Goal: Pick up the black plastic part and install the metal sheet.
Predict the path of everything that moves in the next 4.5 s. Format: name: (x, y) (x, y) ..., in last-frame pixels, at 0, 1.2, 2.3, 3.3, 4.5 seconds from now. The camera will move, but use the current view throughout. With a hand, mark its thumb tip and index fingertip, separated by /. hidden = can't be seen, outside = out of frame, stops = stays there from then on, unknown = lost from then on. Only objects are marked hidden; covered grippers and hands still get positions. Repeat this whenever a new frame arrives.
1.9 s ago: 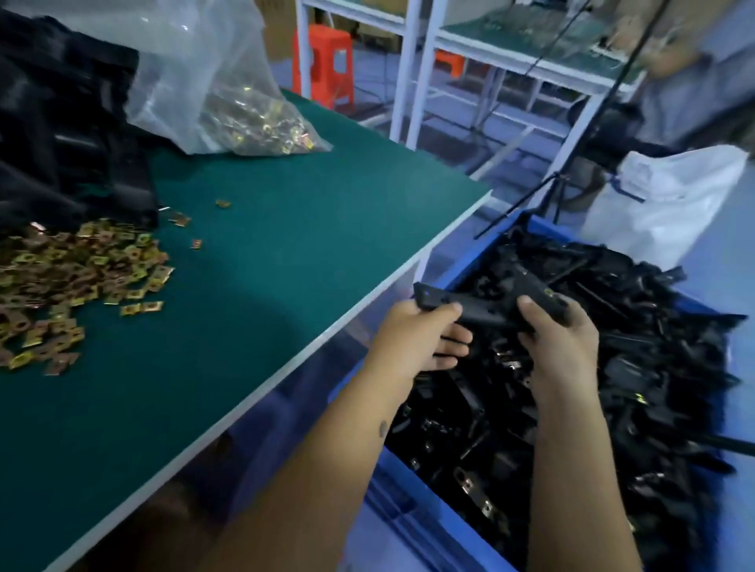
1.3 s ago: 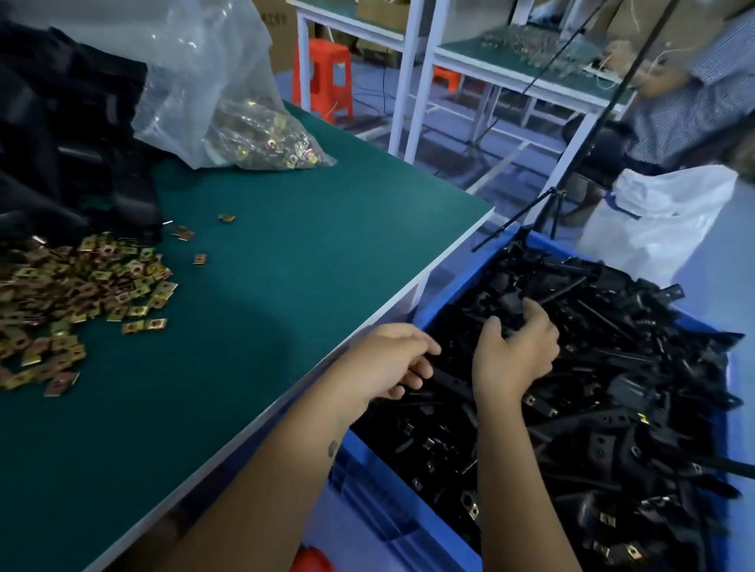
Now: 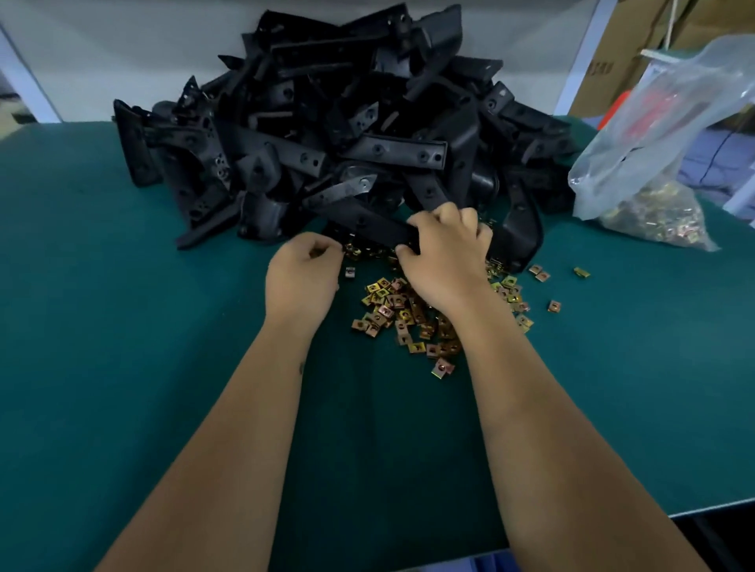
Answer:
black plastic bracket: (380, 228) (376, 224) (277, 176) (316, 201) (321, 207)
small brass metal clip: hidden hidden (381, 241) (382, 214) (379, 220)
left hand: (330, 244)/(347, 245) (320, 214)/(326, 223) (280, 220)/(279, 217) (347, 231)/(334, 219) (354, 224)/(356, 221)
right hand: (401, 238)/(410, 220) (451, 238)/(434, 205) (382, 243)/(379, 239) (385, 224)/(378, 210) (374, 227)/(374, 221)

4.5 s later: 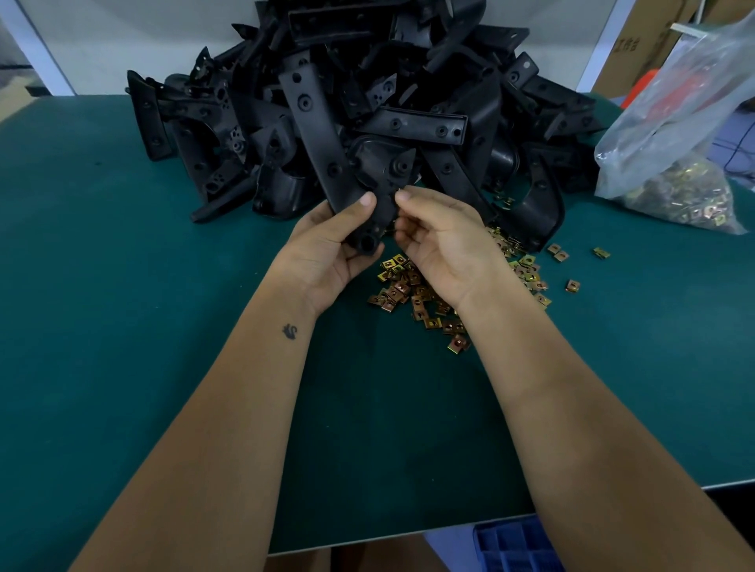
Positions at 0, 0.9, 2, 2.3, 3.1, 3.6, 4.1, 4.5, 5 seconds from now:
black plastic bracket: (340, 179) (349, 186) (286, 194) (289, 194) (304, 195) (318, 189) (325, 187) (324, 186) (332, 185)
small brass metal clip: (399, 193) (402, 197) (322, 164) (327, 167) (344, 167) (361, 162) (372, 165) (373, 165) (382, 168)
left hand: (374, 196)/(375, 194) (387, 206)/(385, 204) (321, 187)/(318, 196) (325, 189)/(320, 197) (333, 184)/(334, 192) (349, 192)/(351, 188) (358, 202)/(353, 182) (359, 203)/(352, 181) (367, 206)/(355, 177)
right hand: (393, 201)/(394, 195) (391, 199)/(401, 211) (393, 242)/(390, 223) (396, 242)/(388, 230) (396, 203)/(383, 204) (390, 200)/(382, 191) (393, 206)/(390, 187) (382, 210)/(386, 200) (383, 214)/(390, 197)

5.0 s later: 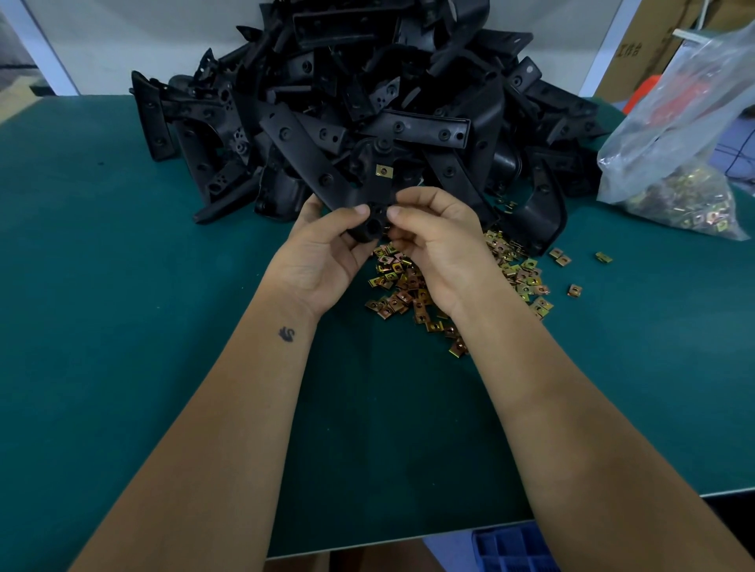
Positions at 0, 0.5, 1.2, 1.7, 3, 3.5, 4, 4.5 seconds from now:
black plastic bracket: (335, 188) (332, 188) (330, 186) (338, 185) (349, 192) (332, 186) (340, 189) (354, 189)
small brass metal clip: (385, 171) (381, 172) (381, 170) (391, 172) (403, 178) (382, 168) (393, 172) (412, 186)
small brass metal clip: (389, 213) (387, 213) (386, 209) (390, 213) (393, 214) (379, 207) (383, 210) (400, 227)
left hand: (369, 209)/(358, 180) (368, 209)/(355, 182) (367, 208)/(355, 182) (375, 211)/(354, 178) (392, 218)/(375, 190) (373, 211)/(359, 179) (376, 204)/(369, 182) (388, 220)/(380, 194)
right hand: (386, 217)/(393, 200) (386, 217)/(392, 201) (386, 214)/(391, 197) (390, 215)/(402, 196) (393, 213)/(416, 207) (384, 210)/(379, 210) (387, 209)/(385, 216) (397, 195)/(390, 206)

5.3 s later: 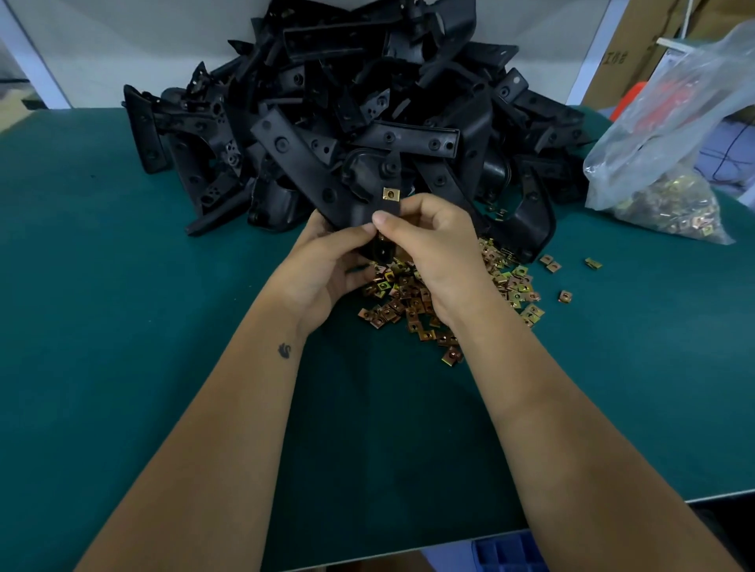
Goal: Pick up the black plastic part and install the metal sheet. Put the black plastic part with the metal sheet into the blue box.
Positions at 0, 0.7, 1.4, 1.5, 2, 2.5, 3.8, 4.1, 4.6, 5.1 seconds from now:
black plastic bracket: (337, 203) (383, 199) outside outside outside hidden hidden hidden hidden hidden
black plastic bracket: hidden hidden hidden hidden hidden hidden (325, 177) (291, 215) (275, 166) (321, 222)
small brass metal clip: (418, 234) (442, 231) hidden hidden hidden hidden hidden hidden hidden hidden
left hand: (374, 226)/(367, 204) (395, 214)/(401, 215) outside outside outside (414, 204)/(441, 217) (314, 183)/(329, 178) (263, 188)/(283, 178) (277, 174)/(280, 161) (314, 247)/(345, 225)
right hand: (374, 216)/(379, 219) (448, 189)/(427, 210) outside outside outside (482, 213)/(466, 205) (399, 230)/(370, 217) (381, 248)/(374, 229) (387, 264)/(372, 260) (359, 267)/(375, 261)

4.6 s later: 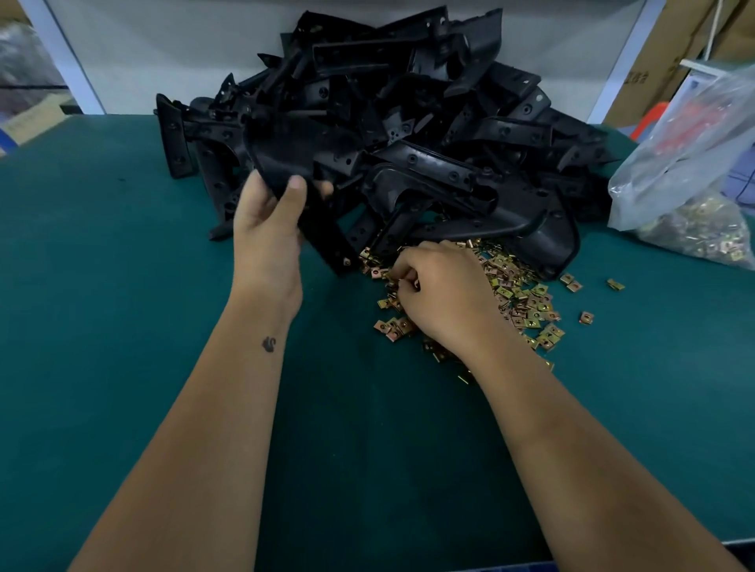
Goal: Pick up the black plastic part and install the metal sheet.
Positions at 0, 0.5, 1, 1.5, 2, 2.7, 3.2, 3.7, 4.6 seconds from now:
black plastic bracket: (301, 177) (341, 232) (335, 223) (320, 221) (344, 230) (347, 233) (353, 231) (357, 232) (349, 229)
small brass metal clip: hidden hidden (400, 259) (415, 227) (409, 224) (410, 229) (413, 230) (411, 231) (403, 215)
left hand: (302, 184)/(306, 172) (332, 257)/(365, 236) (341, 240)/(314, 214) (336, 222)/(332, 218) (385, 225)/(368, 210) (388, 232)/(368, 212) (398, 234)/(366, 212) (406, 240)/(372, 216) (399, 230)/(366, 212)
right hand: (405, 276)/(389, 272) (377, 279)/(392, 273) (396, 259)/(393, 255) (419, 230)/(405, 219) (412, 228)/(414, 219) (411, 232)/(414, 220) (414, 234)/(433, 224) (412, 234)/(438, 230) (404, 233)/(407, 221)

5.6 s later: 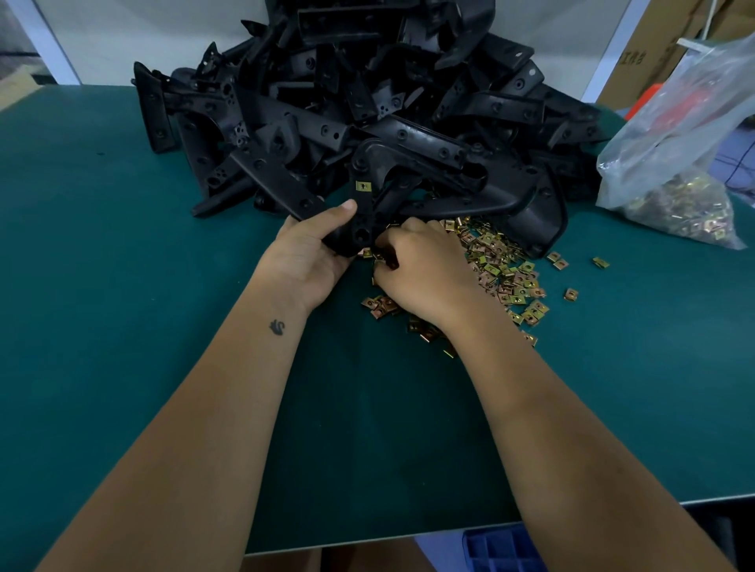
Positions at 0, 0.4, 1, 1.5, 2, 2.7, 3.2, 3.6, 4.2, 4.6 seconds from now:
black plastic bracket: (313, 208) (312, 208) (308, 207) (311, 206) (317, 203) (338, 193) (331, 196) (306, 199) (304, 197) (295, 197)
small brass metal clip: (363, 186) (362, 187) (359, 184) (363, 185) (369, 180) (392, 192) (390, 196) (368, 201) (389, 198) (408, 190)
small brass metal clip: hidden hidden (385, 230) (398, 201) (403, 192) hidden hidden hidden hidden hidden
left hand: (356, 206)/(345, 192) (356, 209)/(347, 195) (353, 206)/(350, 191) (355, 205)/(349, 190) (359, 203)/(355, 183) (379, 222)/(367, 177) (381, 221)/(362, 193) (339, 187)/(346, 201) (337, 184)/(334, 207) (328, 182)/(321, 201)
right hand: (374, 261)/(379, 245) (377, 259)/(381, 246) (384, 235)/(376, 221) (396, 212)/(394, 209) (398, 204)/(394, 187) (394, 192)/(389, 196) (392, 200)/(380, 204) (370, 205)/(361, 214) (397, 199)/(385, 205) (411, 200)/(405, 187)

